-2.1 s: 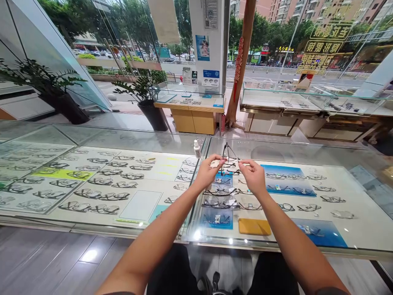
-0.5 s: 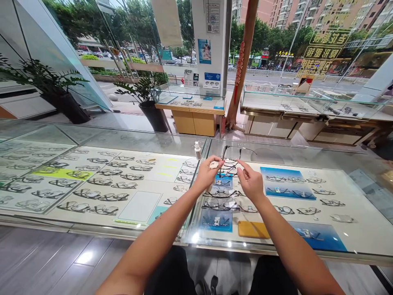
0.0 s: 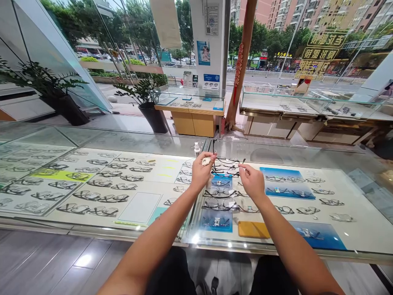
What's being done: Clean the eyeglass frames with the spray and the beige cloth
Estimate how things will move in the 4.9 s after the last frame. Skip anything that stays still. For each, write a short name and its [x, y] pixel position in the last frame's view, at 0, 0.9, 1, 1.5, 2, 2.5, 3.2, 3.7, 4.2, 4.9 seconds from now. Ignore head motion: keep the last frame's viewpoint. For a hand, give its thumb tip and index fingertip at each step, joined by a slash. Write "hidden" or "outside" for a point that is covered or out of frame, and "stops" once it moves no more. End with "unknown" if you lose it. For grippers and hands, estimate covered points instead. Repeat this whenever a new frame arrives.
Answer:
thin metal eyeglasses with dark temples: [227, 161] [233, 167] [233, 167] [244, 162] [246, 160] [242, 162] [245, 163] [242, 165] [231, 174] [239, 168]
small white spray bottle: [197, 150] [197, 150] [197, 150] [197, 150] [197, 150] [197, 152] [209, 164] [214, 168] [215, 169] [223, 177]
beige cleaning cloth: [206, 161] [219, 172] [220, 172] [206, 175] [192, 177] [178, 180] stops
left hand: [216, 155]/[214, 158] [233, 170]/[231, 172] [233, 172]/[232, 173] [208, 162]/[203, 170] [199, 162]/[191, 157] [201, 156]/[199, 150] [206, 154]/[214, 166] [213, 158]/[217, 173] [224, 165]/[218, 173] [233, 177]/[222, 180]
right hand: [241, 168]/[237, 168] [230, 176]/[229, 169] [231, 175]/[230, 169] [242, 168]/[239, 165] [244, 167]/[241, 166] [240, 168]/[237, 167] [242, 166]/[238, 165] [239, 168]/[236, 171] [229, 177]/[226, 183] [237, 171]/[234, 175]

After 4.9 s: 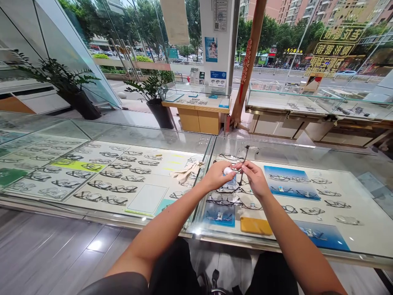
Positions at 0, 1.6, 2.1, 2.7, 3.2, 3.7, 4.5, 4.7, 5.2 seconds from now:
thin metal eyeglasses with dark temples: [244, 164] [244, 164] [244, 163] [244, 164] [245, 163] [245, 163] [242, 166] [242, 167] [238, 169]
small white spray bottle: [228, 171] [190, 147] [193, 149] stops
beige cleaning cloth: [187, 171] [187, 171] [187, 171] [201, 166] [202, 167] [200, 169] [234, 157] [235, 162] [233, 168]
left hand: [238, 172]/[227, 175] [195, 152]/[192, 145] [197, 154]/[192, 145] [199, 168]/[199, 162] [200, 155]/[199, 158] [208, 152]/[203, 150] [222, 153]/[218, 155] [230, 160]/[225, 162] [231, 161]/[225, 158]

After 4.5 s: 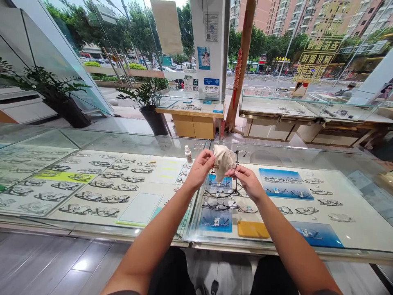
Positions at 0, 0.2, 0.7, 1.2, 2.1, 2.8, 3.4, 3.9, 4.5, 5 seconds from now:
thin metal eyeglasses with dark temples: [236, 170] [236, 170] [232, 173] [231, 174] [231, 174] [230, 176] [243, 165] [240, 168] [243, 169] [254, 160]
beige cleaning cloth: [223, 161] [224, 166] [222, 172] [225, 175] [226, 173] [223, 173] [232, 175] [233, 183] [233, 184] [200, 161]
left hand: [216, 157]/[212, 160] [224, 164]/[220, 166] [225, 165]/[219, 162] [231, 171]/[228, 167] [231, 172]/[229, 171] [229, 169]/[227, 170] [226, 163]/[229, 170] [239, 180]/[239, 177] [235, 174]/[240, 165] [196, 149]/[198, 144]
right hand: [234, 171]/[230, 176] [234, 172]/[230, 176] [230, 175]/[229, 179] [229, 177]/[227, 181] [230, 178]/[225, 181] [228, 178]/[225, 183] [245, 164]/[241, 168] [238, 167]/[234, 170] [245, 165]/[241, 165] [258, 160]/[254, 160]

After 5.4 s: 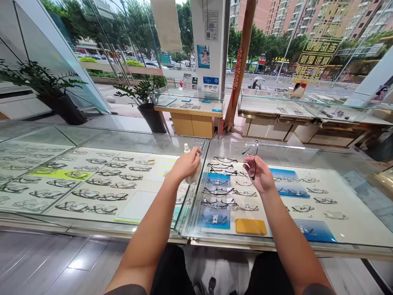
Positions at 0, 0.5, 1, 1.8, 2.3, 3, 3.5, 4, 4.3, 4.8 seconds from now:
thin metal eyeglasses with dark temples: [252, 159] [242, 164] [234, 172] [232, 134] [232, 123] [244, 120] [241, 117] [241, 118] [240, 117] [237, 117]
beige cleaning cloth: [192, 175] [179, 177] [179, 177] hidden hidden hidden hidden hidden hidden hidden
left hand: [197, 156]/[201, 156] [217, 164]/[215, 149] [229, 176]/[230, 154] [228, 142]/[210, 126] [231, 130]/[208, 113] [233, 133]/[215, 106] [229, 127]/[212, 101] [228, 124]/[214, 106] [228, 123]/[214, 105] [229, 126]/[209, 106]
right hand: [255, 158]/[251, 161] [244, 165]/[241, 170] [236, 173]/[237, 180] [245, 152]/[255, 128] [248, 134]/[258, 118] [252, 133]/[270, 111] [253, 130]/[268, 109] [257, 127]/[269, 111] [258, 128]/[268, 110] [256, 128]/[265, 110]

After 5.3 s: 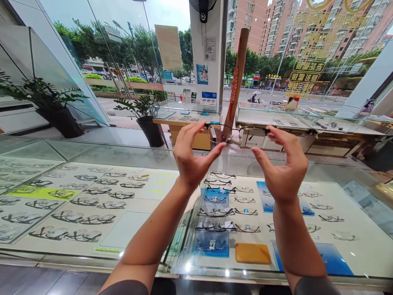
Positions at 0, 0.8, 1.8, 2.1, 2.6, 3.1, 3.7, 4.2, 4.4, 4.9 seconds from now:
thin metal eyeglasses with dark temples: [236, 135] [233, 138] [237, 139] [236, 141] [239, 142] [242, 141] [235, 141] [235, 141] [235, 139] [237, 137]
left hand: [226, 146]/[207, 123] [230, 149]/[203, 128] [229, 149]/[204, 129] [228, 151]/[203, 129] [228, 150]/[206, 128] [229, 151]/[209, 129] [228, 150]/[203, 128] [229, 150]/[203, 130] [229, 149]/[205, 128] [226, 145]/[206, 123]
right hand: [255, 148]/[267, 129] [253, 150]/[261, 129] [255, 152]/[267, 131] [255, 154]/[268, 134] [254, 157]/[272, 138] [254, 158]/[276, 139] [253, 154]/[266, 135] [254, 153]/[264, 134] stops

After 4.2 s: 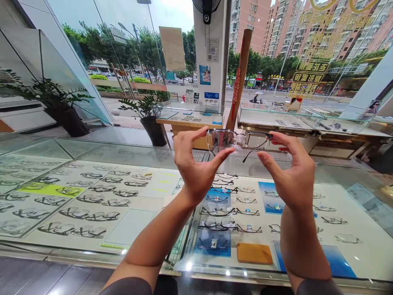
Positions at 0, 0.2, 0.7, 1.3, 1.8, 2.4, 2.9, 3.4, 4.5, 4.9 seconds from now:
thin metal eyeglasses with dark temples: [239, 141] [240, 139] [242, 137] [242, 136] [244, 140] [240, 149] [241, 149] [242, 144] [240, 164] [223, 192]
left hand: [234, 150]/[209, 130] [234, 149]/[210, 128] [230, 144]/[211, 123] [233, 147]/[212, 123] [237, 151]/[219, 126] [244, 158]/[235, 136] [245, 165]/[235, 138] [244, 160]/[228, 134] [233, 168]/[229, 171] [224, 192]/[223, 193]
right hand: [259, 153]/[269, 134] [258, 151]/[270, 132] [257, 151]/[269, 132] [274, 147]/[276, 135] [283, 146]/[283, 139] [256, 152]/[254, 154] [254, 156]/[252, 160] [257, 151]/[255, 154] [254, 163]/[253, 170] [261, 176]/[263, 171]

